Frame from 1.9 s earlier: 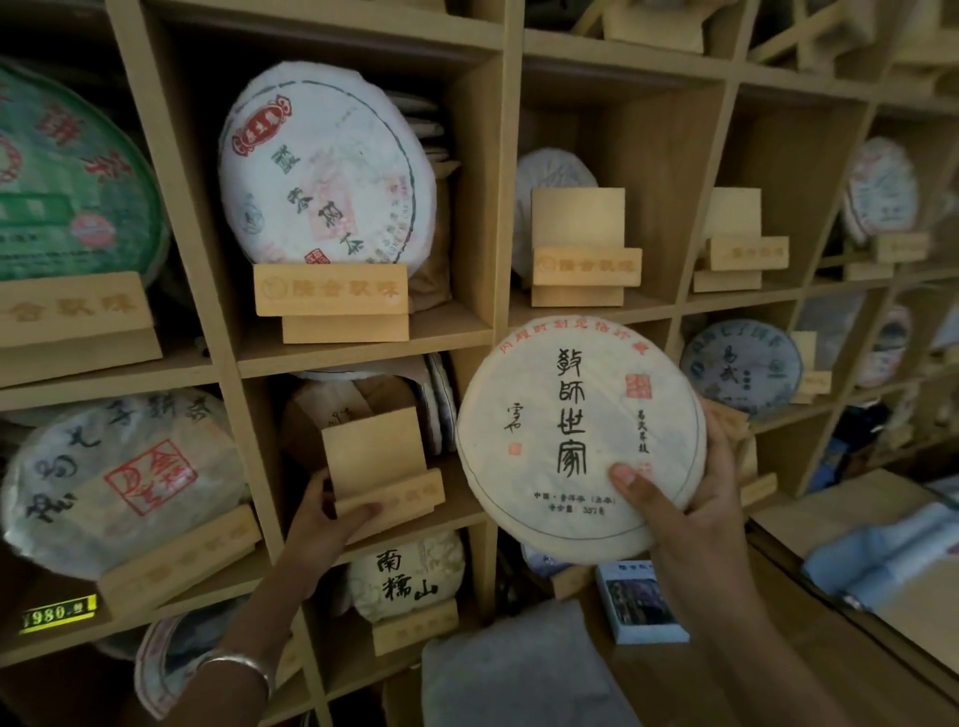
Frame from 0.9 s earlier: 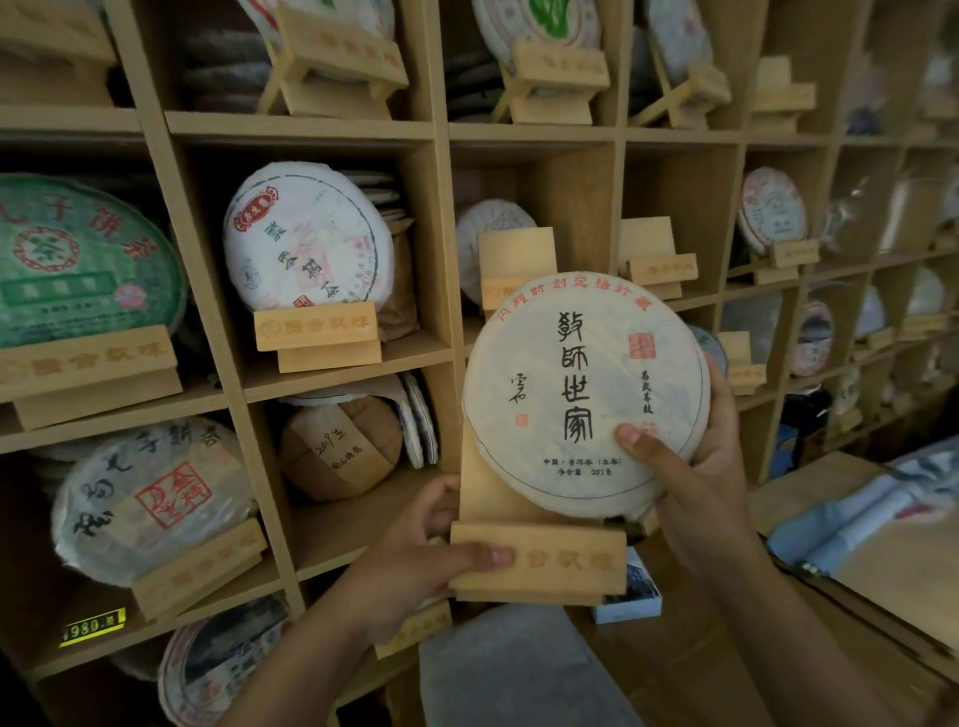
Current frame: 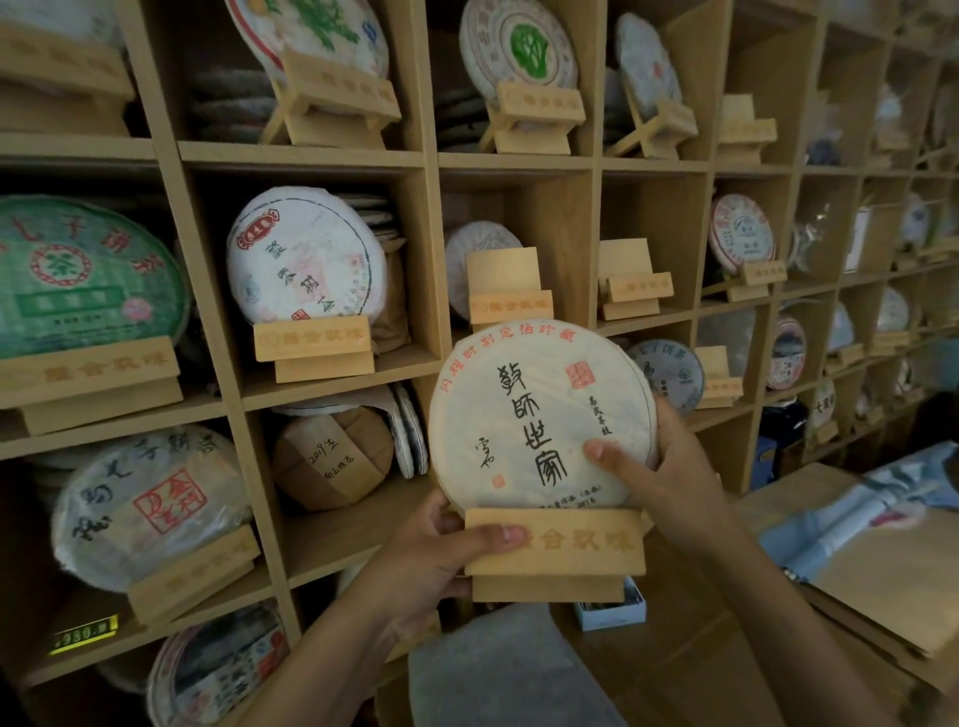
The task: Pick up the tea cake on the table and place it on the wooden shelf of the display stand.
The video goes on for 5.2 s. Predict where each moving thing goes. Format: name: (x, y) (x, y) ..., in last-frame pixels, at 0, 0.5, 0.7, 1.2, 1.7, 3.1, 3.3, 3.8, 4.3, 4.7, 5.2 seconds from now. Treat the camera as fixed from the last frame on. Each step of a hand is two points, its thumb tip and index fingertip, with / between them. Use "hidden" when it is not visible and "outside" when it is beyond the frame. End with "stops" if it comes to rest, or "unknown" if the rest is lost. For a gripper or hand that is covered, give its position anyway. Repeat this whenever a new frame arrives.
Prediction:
cream tea cake with black calligraphy: (542, 424) (530, 426) (522, 432) (472, 451) (403, 464) (348, 445) (348, 446) (351, 449) (345, 453) (345, 453) hidden
wooden tea cake stand: (551, 546) (540, 546) (530, 549) (486, 559) (415, 561) (360, 510) (358, 510) (361, 512) (356, 516) (356, 516) hidden
left hand: (526, 550)/(501, 492) (516, 556)/(492, 495) (499, 558)/(483, 497) (470, 568)/(440, 512) (397, 566)/(377, 520) (352, 517)/(333, 494) (349, 513)/(326, 493) (349, 513)/(319, 512) (349, 587)/(351, 590) (498, 590)/(500, 595) outside
right hand: (593, 446)/(612, 388) (591, 429)/(597, 386) (588, 439)/(581, 405) (539, 452)/(553, 412) (449, 538)/(452, 491) (382, 502)/(389, 461) (380, 502)/(388, 465) (382, 500)/(400, 477) (454, 525)/(449, 524) (663, 577)/(663, 583) unknown

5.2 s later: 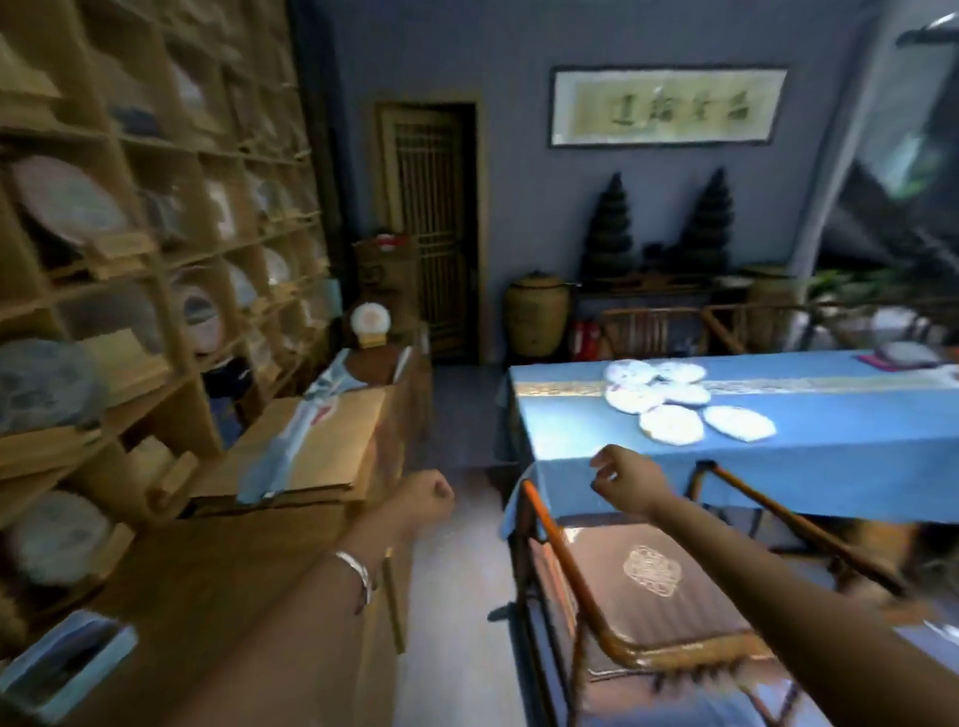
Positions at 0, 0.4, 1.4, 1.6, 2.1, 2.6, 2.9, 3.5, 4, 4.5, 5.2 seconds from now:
white tea cake with red label: (740, 423) (740, 423) (740, 423) (740, 423) (740, 423) (740, 423) (740, 423) (750, 426) (762, 412) (744, 363) (763, 367)
left hand: (445, 509)/(448, 506) (827, 520)/(825, 518) outside outside (893, 380)/(882, 379) (796, 401)/(786, 398) (742, 394)/(730, 394) (743, 416)/(715, 412) (756, 406)/(734, 408) (748, 351)/(724, 353) (789, 361)/(766, 363)
right hand: (593, 482)/(594, 469) outside outside outside outside (870, 384)/(858, 383) (806, 389)/(798, 389) (778, 419)/(780, 426) (776, 396)/(770, 397) (755, 349)/(741, 349) (780, 348)/(763, 338)

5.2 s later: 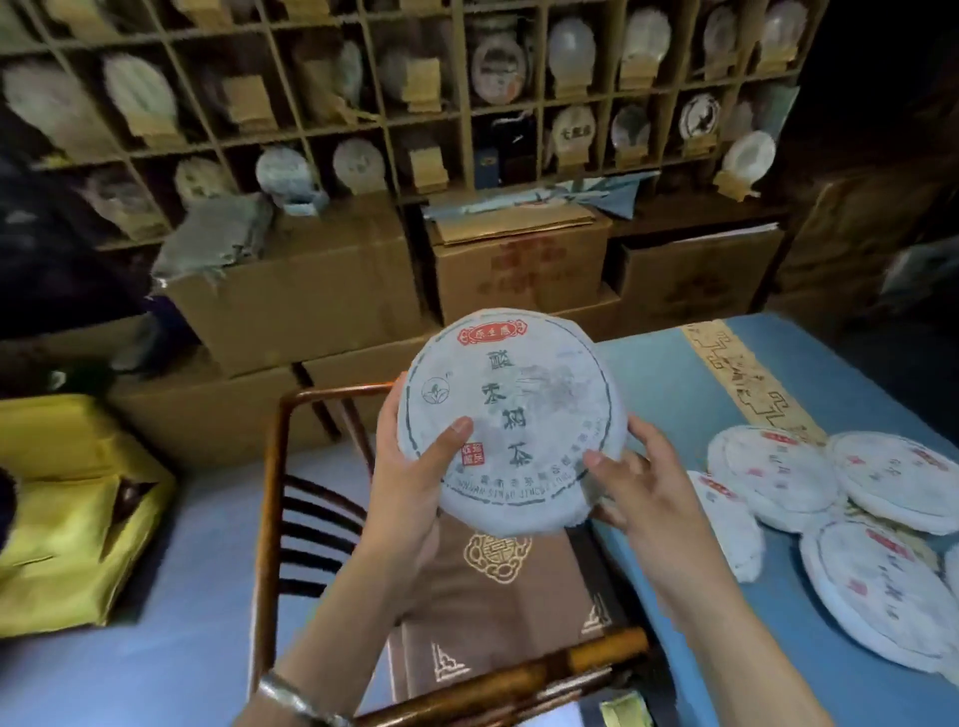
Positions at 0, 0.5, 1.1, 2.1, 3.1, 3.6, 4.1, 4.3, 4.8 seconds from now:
white tea cake with red label: (511, 420) outside outside outside (187, 66) (240, 76) (256, 71) (261, 71) (269, 70)
left hand: (473, 425)/(441, 372) outside outside outside (169, 76)/(147, 54) (206, 93)/(206, 82) (231, 106)/(216, 100) (243, 107)/(218, 97) (246, 111)/(232, 101)
right hand: (585, 453)/(608, 410) outside outside outside (187, 65)/(209, 53) (240, 74)/(258, 63) (252, 67)/(272, 60) (258, 68)/(276, 59) (265, 67)/(284, 60)

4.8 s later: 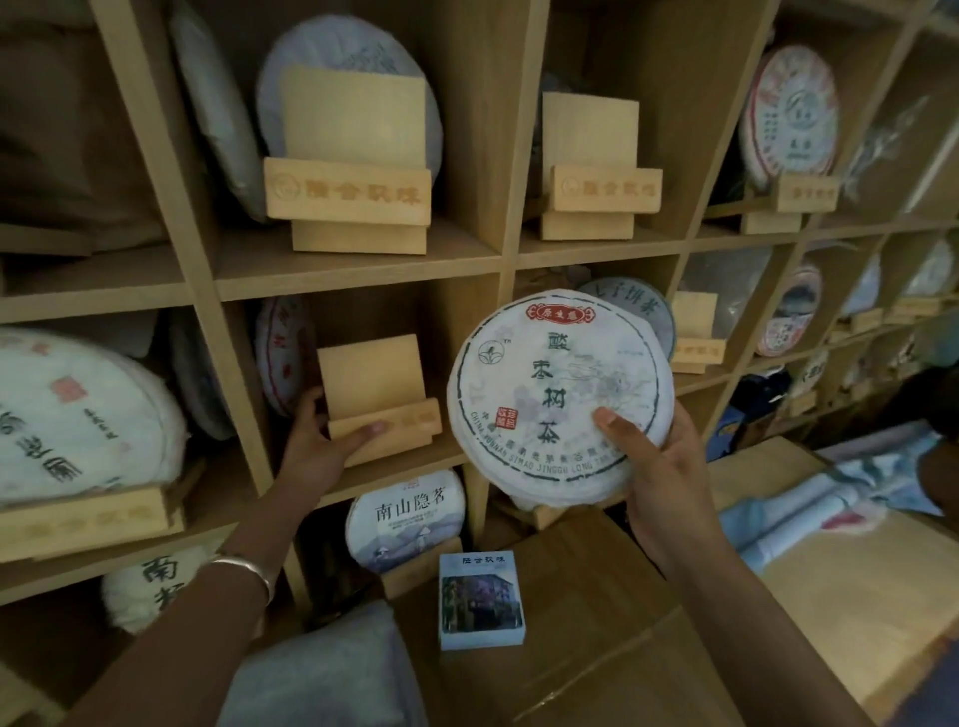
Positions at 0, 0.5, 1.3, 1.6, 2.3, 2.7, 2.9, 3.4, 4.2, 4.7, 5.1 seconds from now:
white tea cake with red label: (560, 396) (599, 394) (746, 505) (703, 516) (481, 495) (379, 427) (365, 399) (359, 369) (361, 359) (356, 367) (356, 367)
wooden tea cake stand: (379, 399) (431, 456) (605, 608) (617, 652) (477, 600) (404, 531) (387, 495) (379, 456) (374, 441) (369, 448) (369, 448)
left hand: (386, 425)/(334, 387) (434, 496)/(387, 435) (589, 607)/(522, 472) (600, 667)/(522, 496) (477, 600)/(404, 486) (397, 529)/(349, 465) (379, 499)/(340, 444) (376, 464)/(335, 415) (369, 441)/(317, 420) (397, 535)/(394, 521) (627, 577)/(629, 560)
right hand: (600, 418)/(613, 377) (628, 417)/(637, 367) (723, 458)/(745, 369) (717, 432)/(697, 400) (516, 570)/(515, 496) (443, 512)/(442, 454) (423, 486)/(427, 432) (406, 452)/(411, 403) (405, 434)/(412, 407) (511, 500)/(509, 480) (763, 623)/(774, 589)

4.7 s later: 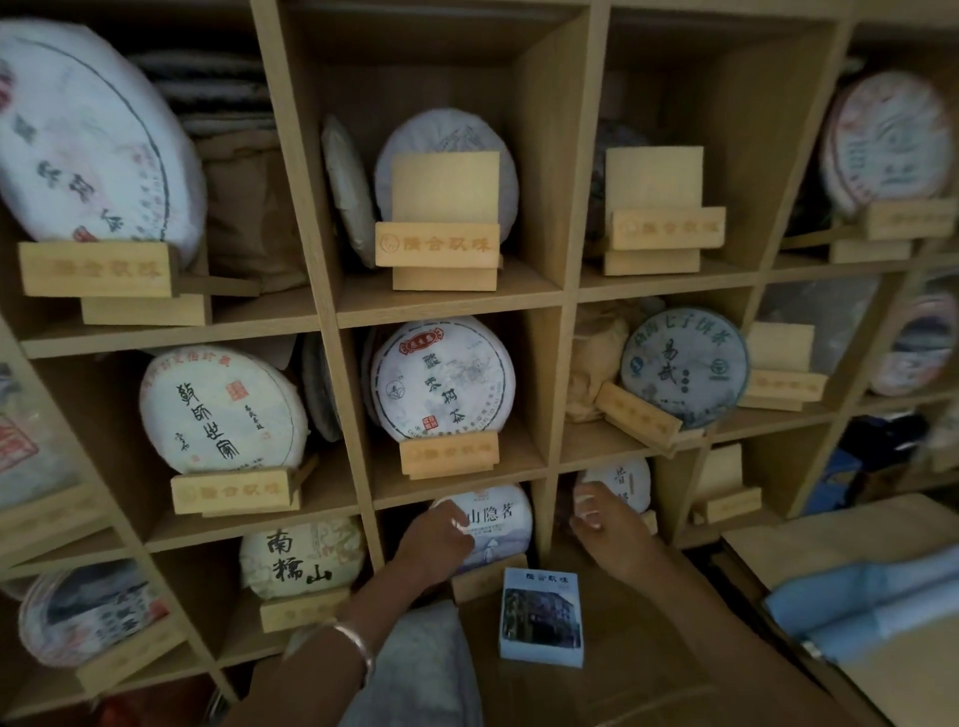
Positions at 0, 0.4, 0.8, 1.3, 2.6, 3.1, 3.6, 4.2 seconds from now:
left hand: (465, 537)/(464, 525) (686, 609)/(690, 593) outside unknown
right hand: (572, 519)/(571, 500) (840, 680)/(859, 647) unknown

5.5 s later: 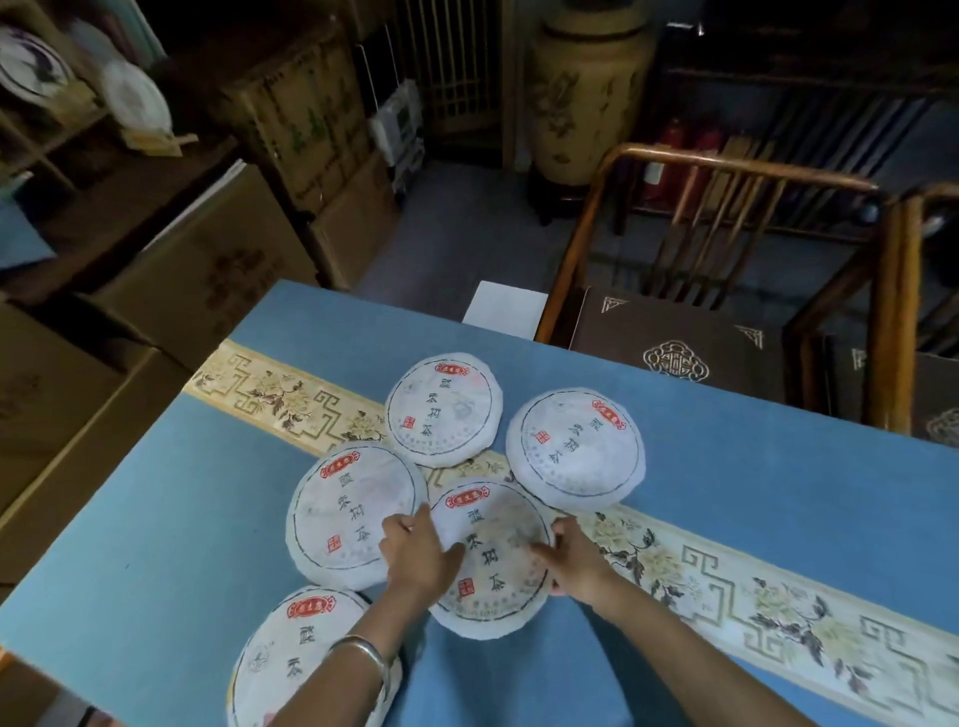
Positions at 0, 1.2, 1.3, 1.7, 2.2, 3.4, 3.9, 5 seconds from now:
white tea cake with red label: (487, 556) outside outside hidden hidden hidden hidden hidden
left hand: (465, 543)/(429, 517) outside unknown
right hand: (522, 542)/(544, 537) outside outside unknown

